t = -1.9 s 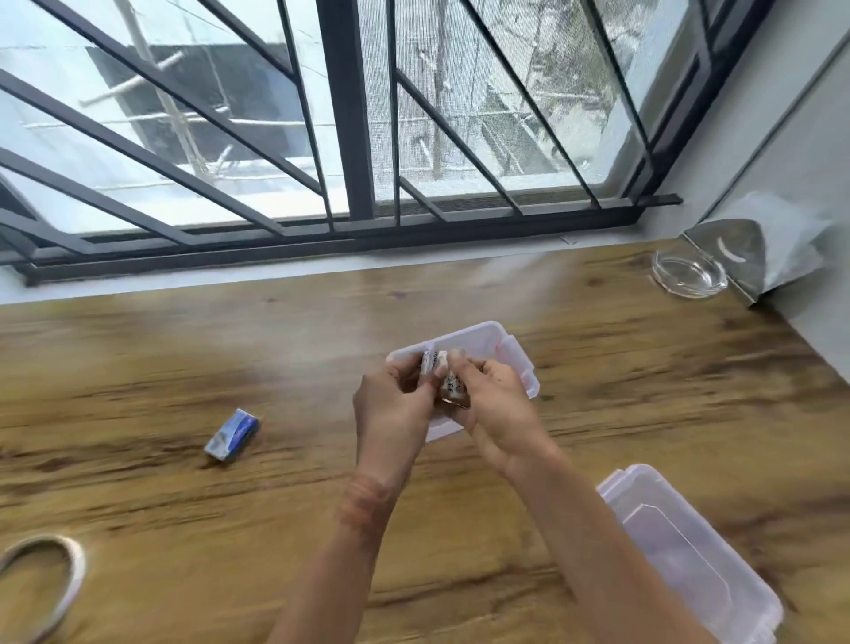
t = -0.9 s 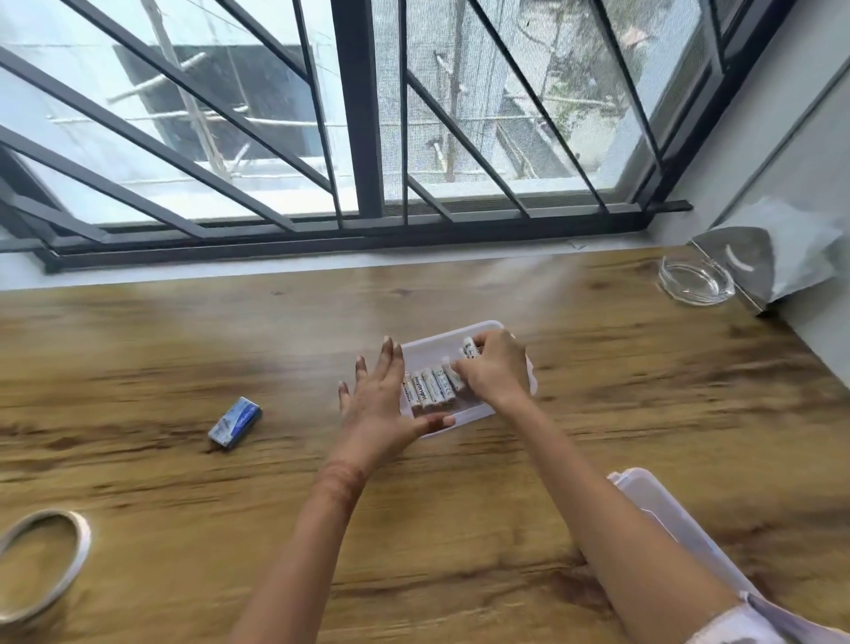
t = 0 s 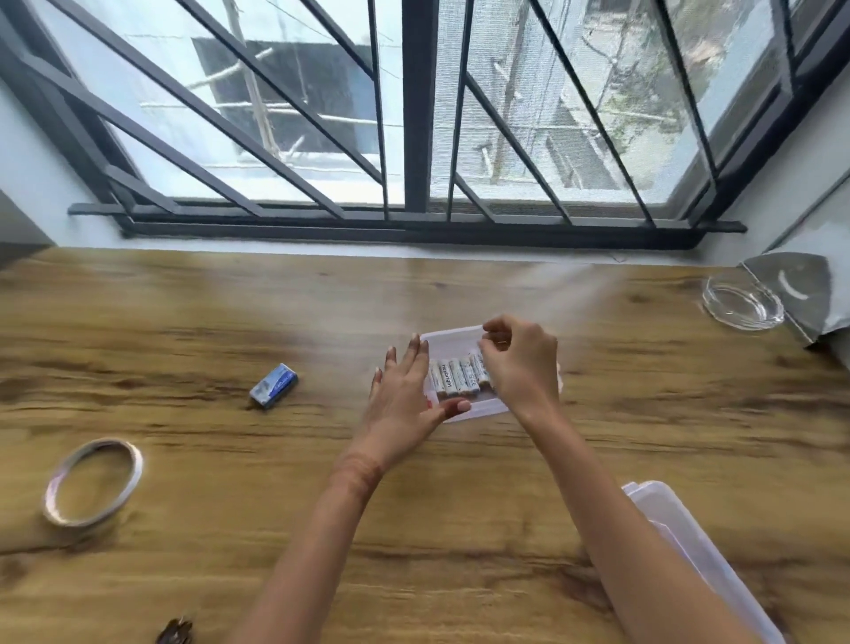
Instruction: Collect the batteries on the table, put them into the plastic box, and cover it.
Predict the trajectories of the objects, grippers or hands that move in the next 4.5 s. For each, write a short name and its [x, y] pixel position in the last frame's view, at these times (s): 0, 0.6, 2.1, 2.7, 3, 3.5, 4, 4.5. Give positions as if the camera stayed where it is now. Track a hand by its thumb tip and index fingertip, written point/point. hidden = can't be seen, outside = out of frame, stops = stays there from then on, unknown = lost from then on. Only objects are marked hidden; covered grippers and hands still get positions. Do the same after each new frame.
white cylindrical battery: hidden outside outside outside outside [38, 511] [486, 388] hidden
white cylindrical battery: hidden outside outside outside outside [57, 514] [502, 385] hidden
left hand: [470, 396]/[420, 327] [271, 457]/[227, 404] outside outside outside [135, 467]/[135, 465] [427, 410]/[410, 374] [479, 405]/[422, 327]
right hand: [486, 335]/[483, 323] [256, 403]/[251, 398] outside outside outside [102, 510]/[99, 482] [479, 396]/[490, 376] [521, 351]/[515, 348]

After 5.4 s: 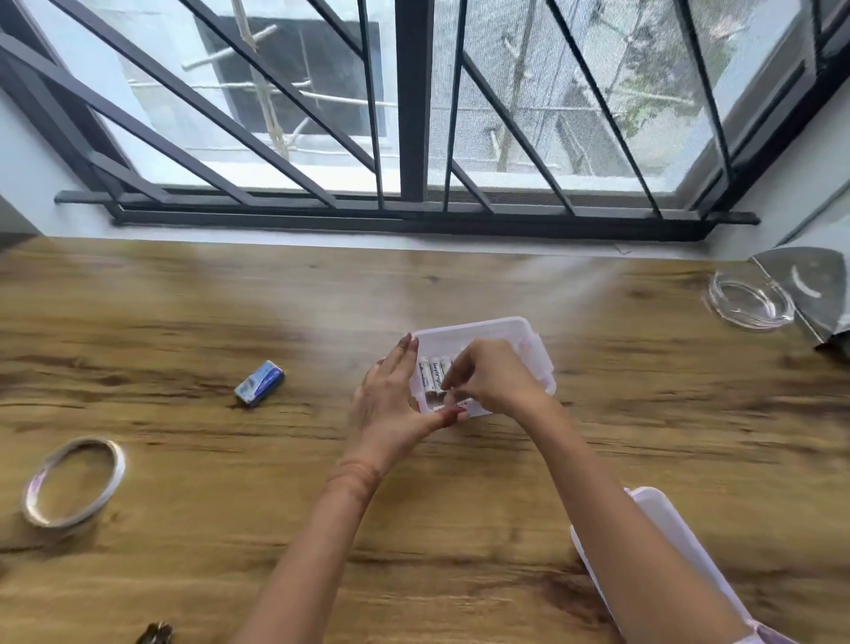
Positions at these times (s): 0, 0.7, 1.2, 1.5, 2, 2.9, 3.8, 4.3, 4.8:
translucent plastic lid: [664, 558] [664, 558] [650, 584] [591, 468] [477, 367] stops
left hand: [474, 413]/[415, 329] [467, 406]/[419, 334] [458, 405]/[419, 337] [447, 399]/[421, 339] [438, 413]/[421, 351] [429, 375]/[421, 374] [427, 378]/[429, 376] [422, 377]/[412, 371] [437, 405]/[428, 400]
right hand: [449, 398]/[442, 385] [583, 502]/[637, 445] [595, 602]/[680, 519] [551, 515]/[618, 414] [488, 417]/[461, 303] [527, 363]/[560, 344] [531, 374]/[543, 361] [545, 365]/[549, 344] [543, 369]/[538, 354]

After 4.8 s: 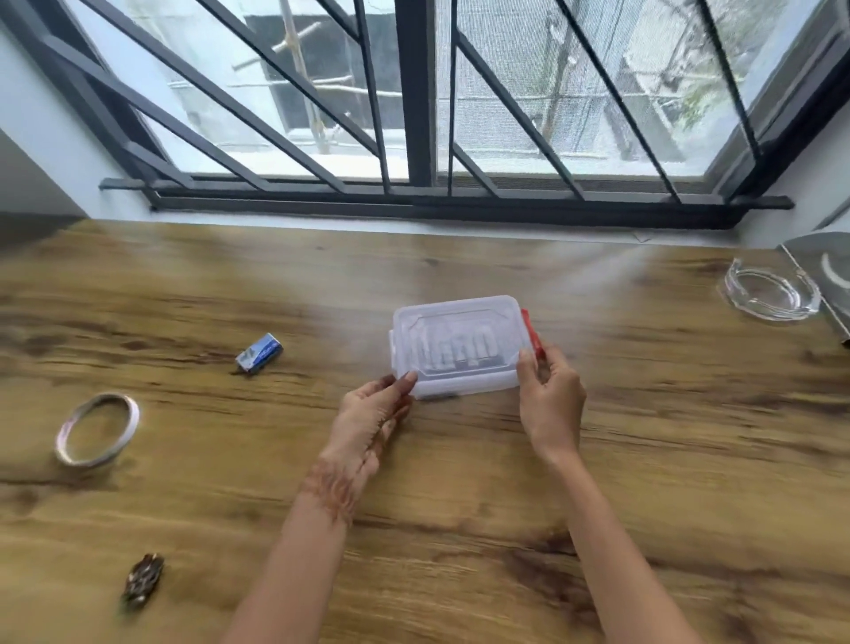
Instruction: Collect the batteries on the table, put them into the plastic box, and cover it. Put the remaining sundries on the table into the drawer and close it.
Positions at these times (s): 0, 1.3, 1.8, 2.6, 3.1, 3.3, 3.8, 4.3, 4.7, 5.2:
clear plastic box with red latches: [462, 352] [468, 362] [649, 416] outside outside outside outside stops
translucent plastic lid: [460, 343] [469, 351] [662, 402] outside outside outside outside stops
left hand: [417, 380]/[411, 376] [413, 368]/[407, 334] [575, 378]/[591, 338] [812, 346]/outside [839, 332]/outside [830, 332]/outside [826, 365]/[828, 337] [512, 531]/[532, 515] outside outside
right hand: [524, 350]/[524, 335] [537, 367]/[540, 347] [738, 467]/[777, 444] outside outside outside outside [689, 636]/outside outside outside

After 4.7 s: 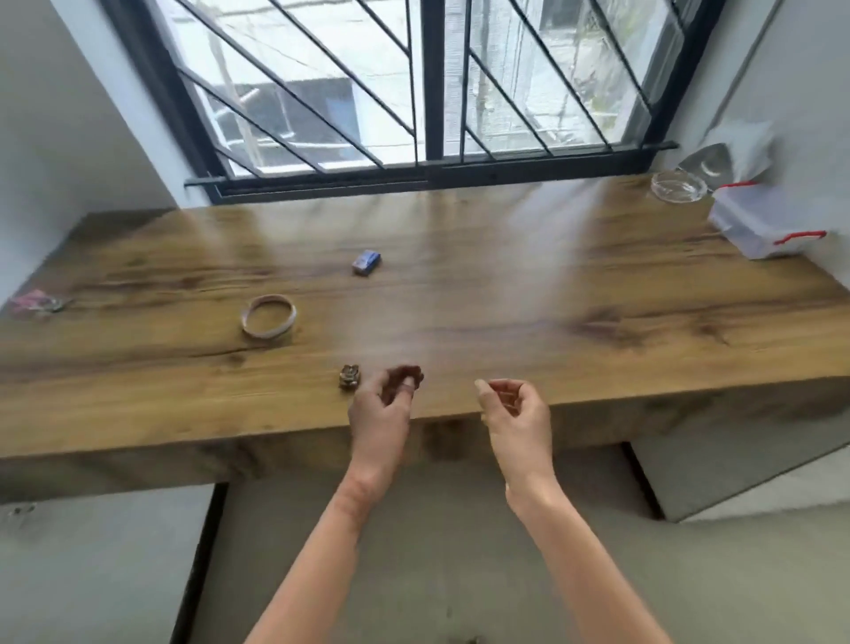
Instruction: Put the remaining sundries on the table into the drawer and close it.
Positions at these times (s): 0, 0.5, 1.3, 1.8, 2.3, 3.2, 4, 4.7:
wooden drawer: [226, 458] [226, 458] [197, 465] [208, 480] [205, 477] [201, 523] [196, 573] [202, 584]
left hand: [412, 381]/[422, 368] [236, 530]/[249, 525] [161, 487]/[240, 478] [134, 548]/[215, 532] [220, 524]/[188, 471] outside outside outside
right hand: [478, 380]/[483, 383] [308, 523]/[300, 536] [378, 468]/[339, 473] [358, 521]/[323, 523] [251, 528]/[279, 470] outside outside outside

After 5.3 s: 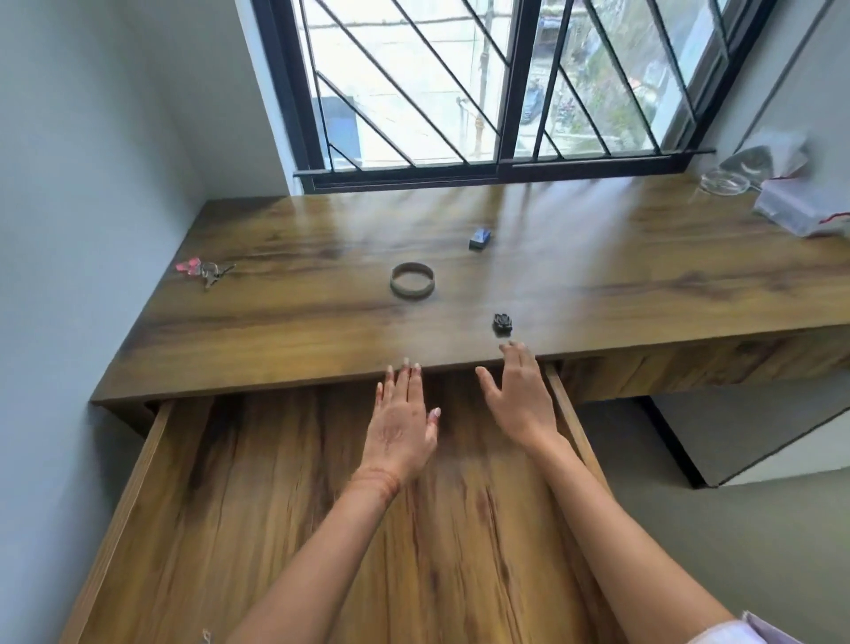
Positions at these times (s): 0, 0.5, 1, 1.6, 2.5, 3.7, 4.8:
thin roll of tape: [412, 280] [412, 280] [421, 364] [440, 534] stops
small dark hair clip: [502, 323] hidden hidden [496, 515] [501, 525] stops
small blue and white eraser: [479, 238] [479, 238] [479, 238] [479, 238] [479, 238] [481, 267] [355, 540]
left hand: [432, 400]/[409, 353] [416, 301]/[402, 281] [414, 388]/[411, 379] [431, 558]/[429, 535] [449, 385]/[447, 360] [417, 320]/[399, 307] [250, 509]/[237, 468]
right hand: [481, 366]/[505, 339] [489, 327]/[493, 306] [479, 381]/[478, 364] [491, 514]/[486, 506] [478, 370]/[480, 358] [464, 272]/[479, 260] [340, 572]/[355, 518]

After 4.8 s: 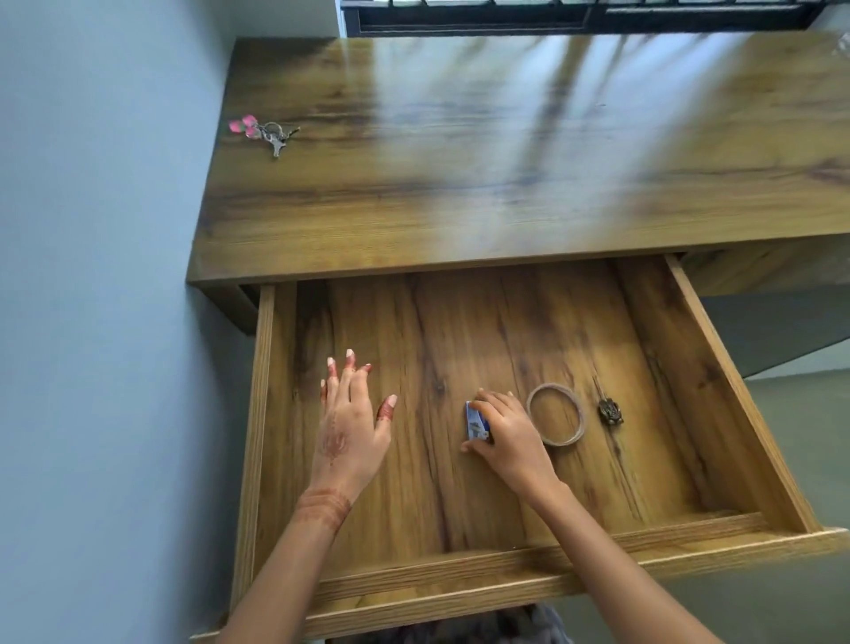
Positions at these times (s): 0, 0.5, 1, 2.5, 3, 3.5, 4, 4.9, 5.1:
wooden drawer: [498, 432] [498, 432] [498, 432] [498, 432] [498, 432] [498, 432] [498, 432] [474, 353] [467, 335]
keys with pink charm keychain: [264, 133] [264, 133] [264, 132] [398, 457] [396, 445] stops
left hand: [391, 392]/[367, 353] [324, 259]/[296, 227] [280, 219]/[250, 192] [285, 438]/[232, 401] [282, 437]/[235, 400] [341, 536]/[276, 468] outside/[399, 604] [438, 533]/[390, 463] [430, 464]/[385, 393]
right hand: [464, 448]/[472, 402] [358, 270]/[364, 257] [278, 134]/[287, 133] [392, 420]/[389, 435] [387, 404]/[396, 411] [435, 461]/[439, 460] outside/[584, 583] [512, 517]/[552, 446] [498, 444]/[536, 388]

